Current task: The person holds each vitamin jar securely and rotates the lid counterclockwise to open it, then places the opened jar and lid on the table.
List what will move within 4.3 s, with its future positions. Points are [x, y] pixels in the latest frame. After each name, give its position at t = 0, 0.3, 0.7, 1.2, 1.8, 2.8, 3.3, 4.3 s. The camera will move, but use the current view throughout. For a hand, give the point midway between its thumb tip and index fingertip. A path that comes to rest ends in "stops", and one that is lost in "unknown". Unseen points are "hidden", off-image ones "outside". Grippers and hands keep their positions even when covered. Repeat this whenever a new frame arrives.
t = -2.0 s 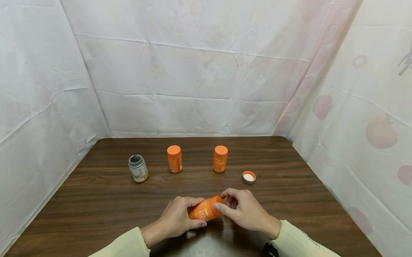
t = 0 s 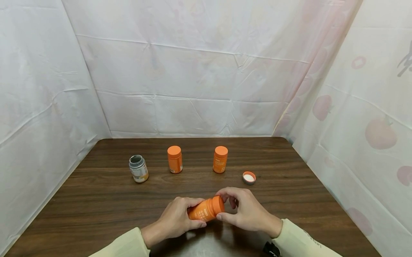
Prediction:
orange vitamin jar: [202, 211] [202, 210] [203, 209] [203, 208] [202, 207] [199, 206] [198, 204] [195, 202]
orange screw lid: [218, 205] [219, 204] [223, 204] [225, 204] [228, 203] [235, 195] [240, 190] [254, 178]
left hand: [207, 218] [206, 217] [205, 216] [205, 215] [204, 214] [201, 211] [199, 209] [195, 207]
right hand: [215, 209] [216, 209] [220, 208] [223, 208] [225, 207] [234, 199] [240, 194] [255, 181]

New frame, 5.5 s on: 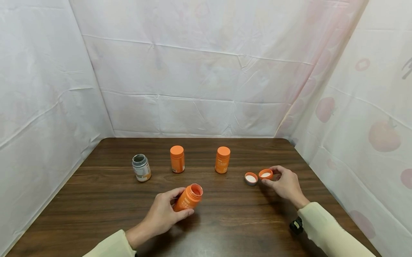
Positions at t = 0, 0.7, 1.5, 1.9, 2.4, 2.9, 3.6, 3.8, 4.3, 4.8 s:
orange vitamin jar: [189, 198] [186, 197] [183, 195] [178, 193] [170, 188] [161, 185] [149, 181] [145, 181] [138, 180] [136, 184]
left hand: [191, 203] [188, 202] [184, 199] [178, 196] [170, 193] [161, 188] [148, 184] [144, 183] [136, 183] [133, 186]
right hand: [266, 176] [267, 179] [268, 180] [263, 174] [255, 176] [250, 179] [245, 184] [244, 185] [239, 193] [236, 200]

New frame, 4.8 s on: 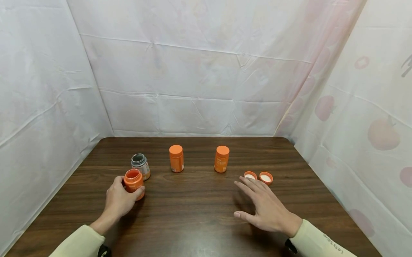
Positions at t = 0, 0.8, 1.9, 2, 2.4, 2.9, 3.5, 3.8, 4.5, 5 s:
left hand: [132, 185] [133, 183] [152, 171] [155, 171] [164, 174] [170, 172] [171, 167] [171, 165] [171, 161] [174, 160]

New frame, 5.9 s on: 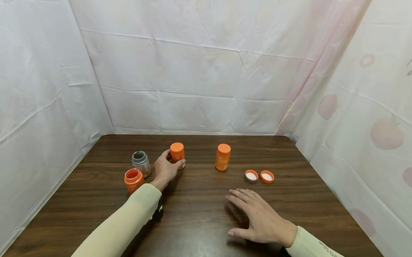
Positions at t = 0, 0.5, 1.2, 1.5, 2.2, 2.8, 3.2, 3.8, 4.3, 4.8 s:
orange vitamin jar with lid: [178, 155] [178, 156] [180, 158] [183, 161] [186, 166] [190, 172] [191, 175] [193, 179] [193, 183] [195, 187]
left hand: [175, 156] [176, 156] [178, 157] [181, 160] [185, 166] [188, 171] [190, 174] [191, 179] [192, 183] [194, 187]
right hand: [227, 216] [228, 215] [228, 214] [229, 213] [228, 212] [227, 210] [227, 209] [226, 208] [225, 206] [226, 203]

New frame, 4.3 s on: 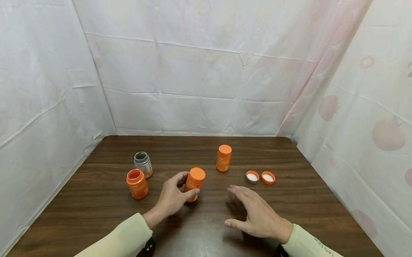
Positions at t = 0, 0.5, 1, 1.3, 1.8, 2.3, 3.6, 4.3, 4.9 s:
orange vitamin jar with lid: [194, 183] [196, 187] [197, 191] [199, 192] [201, 194] [205, 196] [208, 198] stops
left hand: [194, 183] [195, 187] [198, 191] [199, 193] [201, 197] [205, 200] [208, 203] stops
right hand: [226, 206] [226, 203] [225, 201] [223, 199] [219, 198] [218, 197] [213, 198] stops

